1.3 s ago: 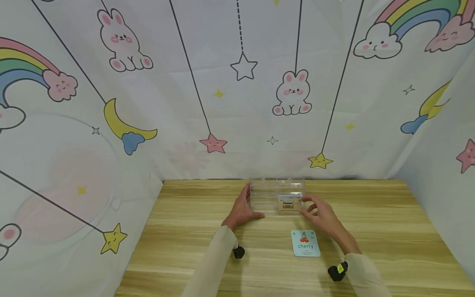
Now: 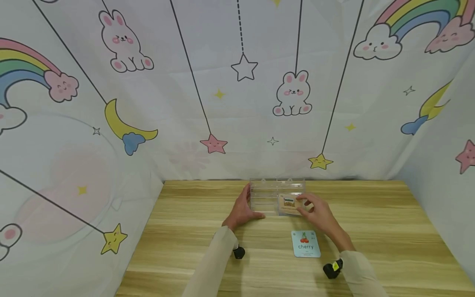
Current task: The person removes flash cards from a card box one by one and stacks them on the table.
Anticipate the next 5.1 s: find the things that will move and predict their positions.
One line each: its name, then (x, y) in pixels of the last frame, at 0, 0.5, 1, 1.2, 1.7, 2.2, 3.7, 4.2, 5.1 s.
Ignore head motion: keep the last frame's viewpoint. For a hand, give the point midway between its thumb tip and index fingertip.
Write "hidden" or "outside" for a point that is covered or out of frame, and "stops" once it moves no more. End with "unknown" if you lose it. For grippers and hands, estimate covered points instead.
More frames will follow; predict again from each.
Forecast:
beige flash card with a landscape picture: (291, 205) (297, 207) (301, 212) (303, 215) (305, 225) (305, 236) (306, 243) stops
right hand: (292, 203) (296, 202) (299, 207) (300, 210) (302, 219) (303, 228) (303, 237) stops

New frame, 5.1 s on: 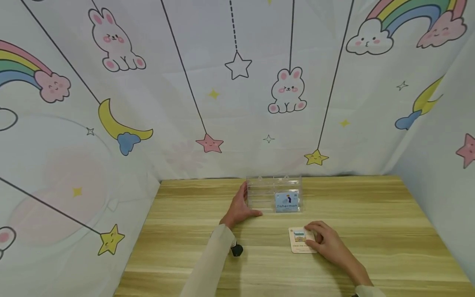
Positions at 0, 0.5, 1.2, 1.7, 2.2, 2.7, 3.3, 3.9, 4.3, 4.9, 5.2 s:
blue fisherman flash card: (286, 201) (286, 201) (286, 201) (287, 202) (286, 202) (286, 202) (287, 202) (294, 204) (300, 208) (302, 219) (303, 227)
right hand: (300, 233) (300, 223) (292, 201) (290, 200) (291, 200) (289, 203) (287, 201) (292, 199) (297, 202) (300, 213) (300, 218)

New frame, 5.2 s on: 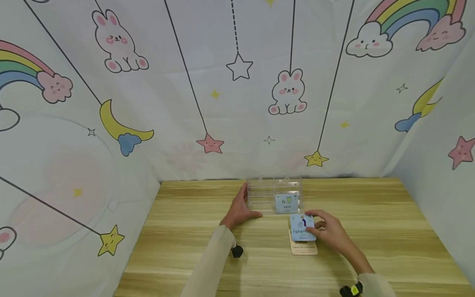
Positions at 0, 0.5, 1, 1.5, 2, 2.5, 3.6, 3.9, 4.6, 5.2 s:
blue fisherman flash card: (303, 228) (303, 235) (303, 240) (303, 241) (303, 242) stops
right hand: (301, 220) (300, 226) (300, 231) (300, 233) (301, 234) (300, 234) (292, 207) (291, 203) stops

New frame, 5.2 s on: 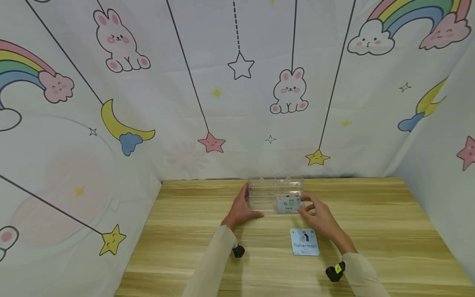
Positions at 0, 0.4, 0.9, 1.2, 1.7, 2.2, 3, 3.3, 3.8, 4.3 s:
light blue tea flash card: (288, 205) (288, 205) (290, 203) (292, 203) (296, 205) (301, 209) (303, 227) (303, 232) (304, 237) (304, 241)
right hand: (294, 202) (291, 206) (290, 202) (291, 201) (296, 201) (301, 204) (302, 219) (301, 224) (303, 228) (303, 232)

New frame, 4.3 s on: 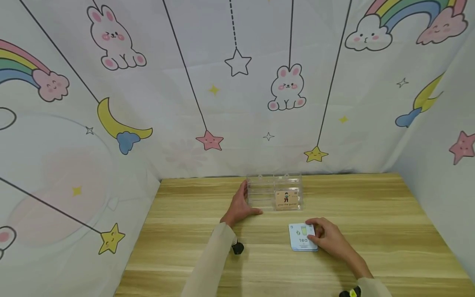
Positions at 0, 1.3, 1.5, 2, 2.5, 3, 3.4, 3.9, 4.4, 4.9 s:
right hand: (301, 228) (302, 229) (302, 230) (301, 226) (296, 208) (291, 196) stops

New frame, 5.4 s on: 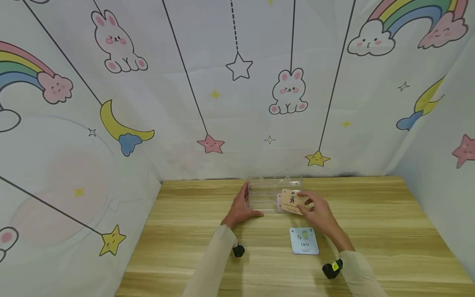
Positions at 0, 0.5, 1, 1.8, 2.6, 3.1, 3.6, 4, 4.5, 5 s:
beige play the guitar flash card: (293, 202) (298, 205) (302, 213) (302, 226) (303, 237) stops
right hand: (292, 199) (296, 201) (300, 207) (300, 219) (299, 228) (299, 231) (299, 233) (300, 234) (300, 230) (299, 215)

